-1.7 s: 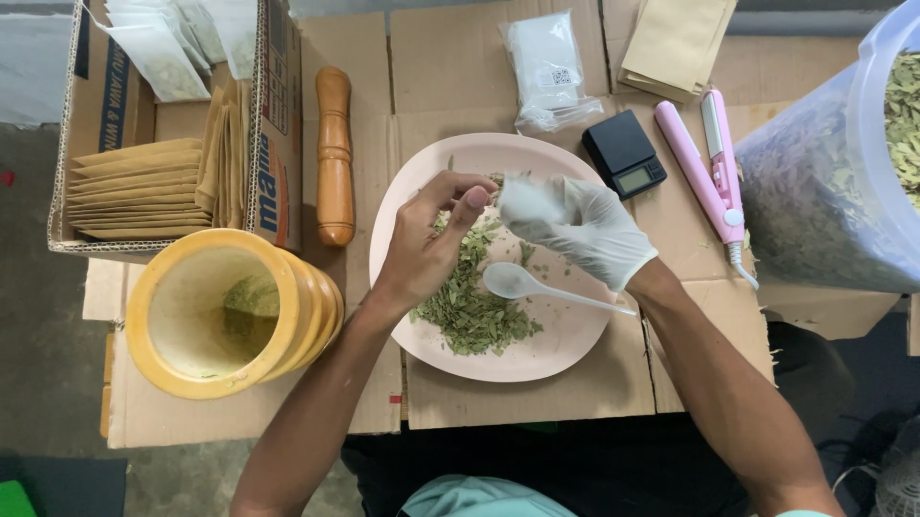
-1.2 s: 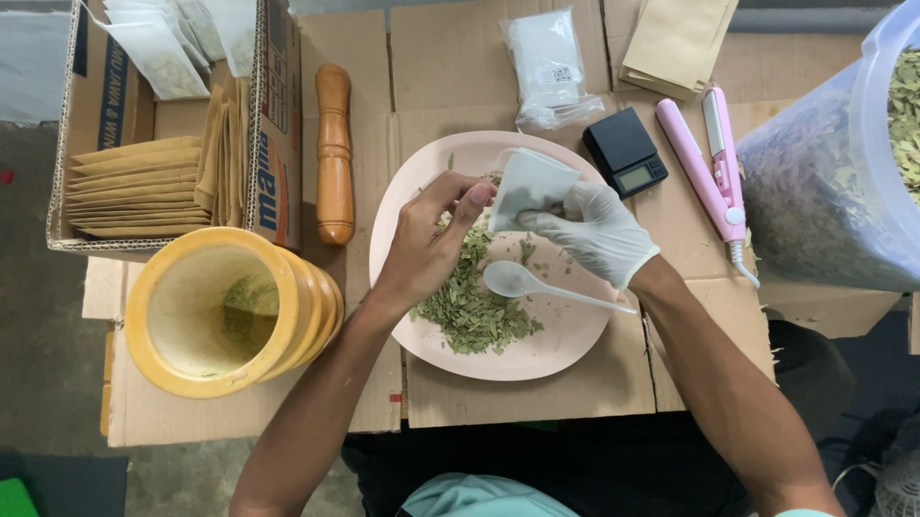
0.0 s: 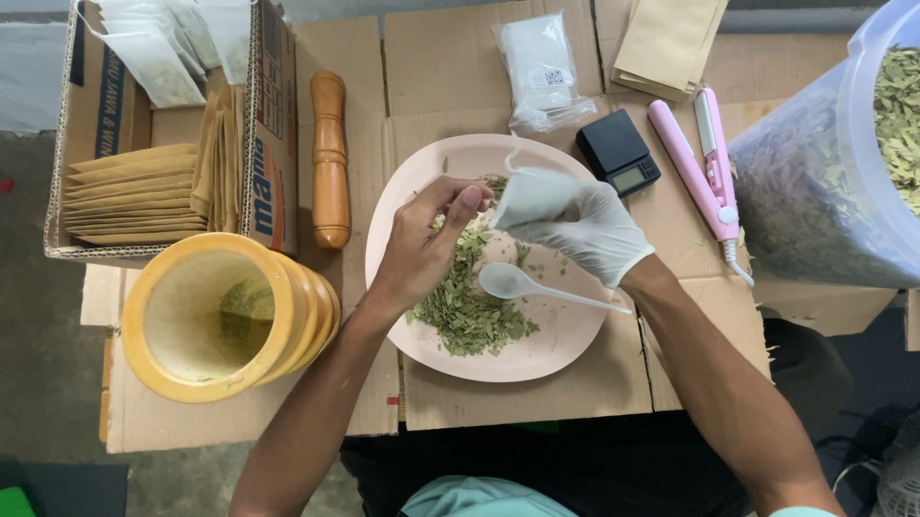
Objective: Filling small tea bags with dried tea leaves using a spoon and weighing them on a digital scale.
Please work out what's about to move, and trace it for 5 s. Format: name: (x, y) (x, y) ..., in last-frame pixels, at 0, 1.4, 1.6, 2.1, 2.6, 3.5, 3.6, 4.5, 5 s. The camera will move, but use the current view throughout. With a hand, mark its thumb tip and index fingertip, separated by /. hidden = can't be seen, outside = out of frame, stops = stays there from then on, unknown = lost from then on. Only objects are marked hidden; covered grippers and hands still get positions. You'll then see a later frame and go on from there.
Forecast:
small white filled tea bag with string: (532, 198) (519, 202) (514, 195) (500, 200) (494, 226) (489, 221) (488, 222) (494, 227) (506, 223)
left hand: (475, 186)/(492, 193) (497, 213)/(493, 204) (490, 207)/(486, 208) (492, 211)/(483, 208) (479, 203)/(480, 205) (472, 196)/(478, 191) (473, 195)/(478, 196) (481, 199)/(488, 194) (516, 243)/(500, 176)
right hand: (507, 235)/(513, 203) (496, 231)/(498, 208) (490, 231)/(493, 209) (508, 218)/(512, 203) (571, 176)/(565, 157) (663, 152)/(649, 153) (637, 131)/(644, 111) (531, 179)/(534, 149) (501, 216)/(511, 185)

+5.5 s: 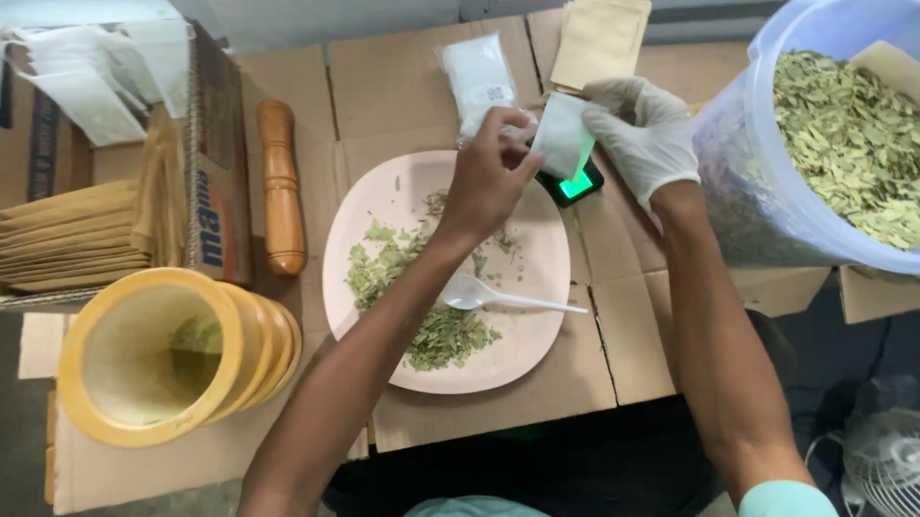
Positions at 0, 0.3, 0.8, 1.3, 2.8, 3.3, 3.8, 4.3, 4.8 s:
small white filled tea bag with string: (563, 136) (562, 137) (563, 136) (563, 136) (566, 138) (563, 137) (517, 108) (229, 46) (161, 80)
left hand: (543, 155)/(532, 131) (535, 150)/(533, 141) (515, 131)/(514, 116) (543, 148)/(540, 123) (551, 148)/(536, 123) (552, 151)/(539, 126) (514, 109)/(494, 109) (234, 56)/(207, 57) (183, 131)/outside
right hand: (590, 113)/(590, 90) (597, 109)/(605, 81) (600, 113)/(610, 102) (596, 116)/(605, 95) (592, 112)/(601, 90) (580, 120)/(582, 94) (532, 96)/(539, 35) (247, 36)/(254, 52) (190, 70)/(194, 80)

